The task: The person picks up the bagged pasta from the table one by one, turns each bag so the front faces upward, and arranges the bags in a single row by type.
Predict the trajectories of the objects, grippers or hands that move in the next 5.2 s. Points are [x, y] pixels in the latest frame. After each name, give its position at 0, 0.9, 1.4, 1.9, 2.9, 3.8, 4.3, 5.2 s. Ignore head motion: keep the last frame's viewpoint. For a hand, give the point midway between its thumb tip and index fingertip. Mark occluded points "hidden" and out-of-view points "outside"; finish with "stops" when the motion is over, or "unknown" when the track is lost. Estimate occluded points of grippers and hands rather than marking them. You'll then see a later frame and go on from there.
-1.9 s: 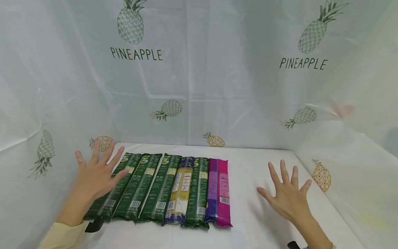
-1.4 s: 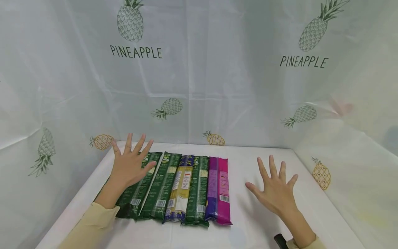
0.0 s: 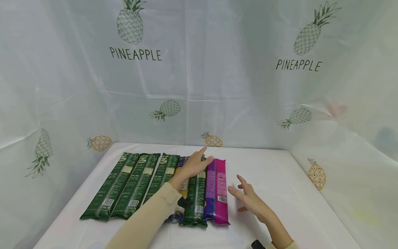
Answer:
pink and purple spaghetti bag: [216, 190] [216, 190] [216, 189] [217, 188] [218, 187] [217, 178] [215, 176] [216, 173]
left hand: [211, 153] [215, 161] [213, 165] [215, 166] [217, 165] [216, 155] [213, 153] [213, 147]
right hand: [235, 184] [221, 198] [220, 201] [222, 201] [222, 199] [222, 190] [220, 190] [224, 184]

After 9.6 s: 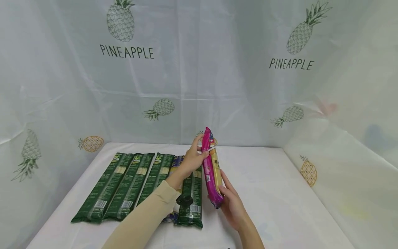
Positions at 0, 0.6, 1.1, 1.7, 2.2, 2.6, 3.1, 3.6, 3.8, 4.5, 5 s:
pink and purple spaghetti bag: [211, 168] [212, 170] [210, 171] [207, 173] [207, 172] [209, 172] [212, 175] [223, 178] [231, 179] [247, 185] [249, 183]
left hand: [207, 143] [208, 144] [206, 146] [205, 145] [204, 144] [204, 146] [206, 149] [216, 154] [222, 158] [238, 166] [241, 166]
right hand: [221, 179] [218, 181] [215, 182] [217, 183] [215, 183] [216, 184] [219, 186] [233, 190] [240, 192] [260, 197] [263, 193]

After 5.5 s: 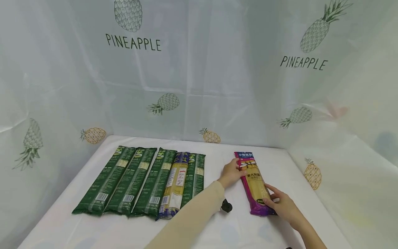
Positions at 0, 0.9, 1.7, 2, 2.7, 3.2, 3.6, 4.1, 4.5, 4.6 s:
left hand: [246, 167] [248, 167] [244, 170] [241, 169] [181, 149] [176, 155] [177, 157] [182, 158] stops
right hand: [267, 195] [270, 195] [272, 199] [265, 199] [203, 203] [177, 196] [174, 198] stops

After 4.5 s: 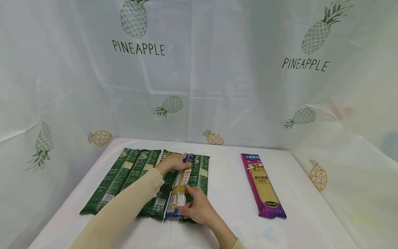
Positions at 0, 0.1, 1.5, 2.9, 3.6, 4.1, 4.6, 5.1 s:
blue and yellow spaghetti bag: [180, 186] [180, 186] [201, 167] [204, 160] [205, 163] stops
left hand: [188, 160] [188, 160] [200, 136] [204, 135] [205, 137] [204, 138] [203, 137] [199, 136]
right hand: [181, 200] [181, 200] [205, 179] [209, 171] [210, 175] [210, 176] [209, 176] [211, 174]

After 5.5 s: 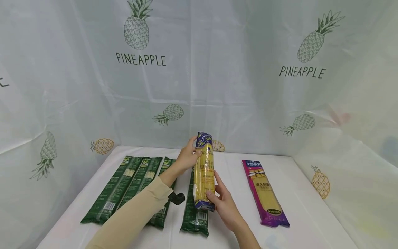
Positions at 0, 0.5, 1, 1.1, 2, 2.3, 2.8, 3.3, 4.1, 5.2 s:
blue and yellow spaghetti bag: [204, 172] [205, 173] [204, 171] [204, 171] [206, 176] [212, 176] [225, 178] [238, 184] [242, 190] [243, 190]
left hand: [200, 143] [201, 143] [200, 141] [200, 142] [201, 147] [206, 149] [219, 153] [230, 161] [234, 170] [233, 171]
right hand: [211, 182] [211, 183] [209, 182] [208, 182] [214, 188] [220, 188] [235, 191] [248, 198] [253, 204] [254, 206]

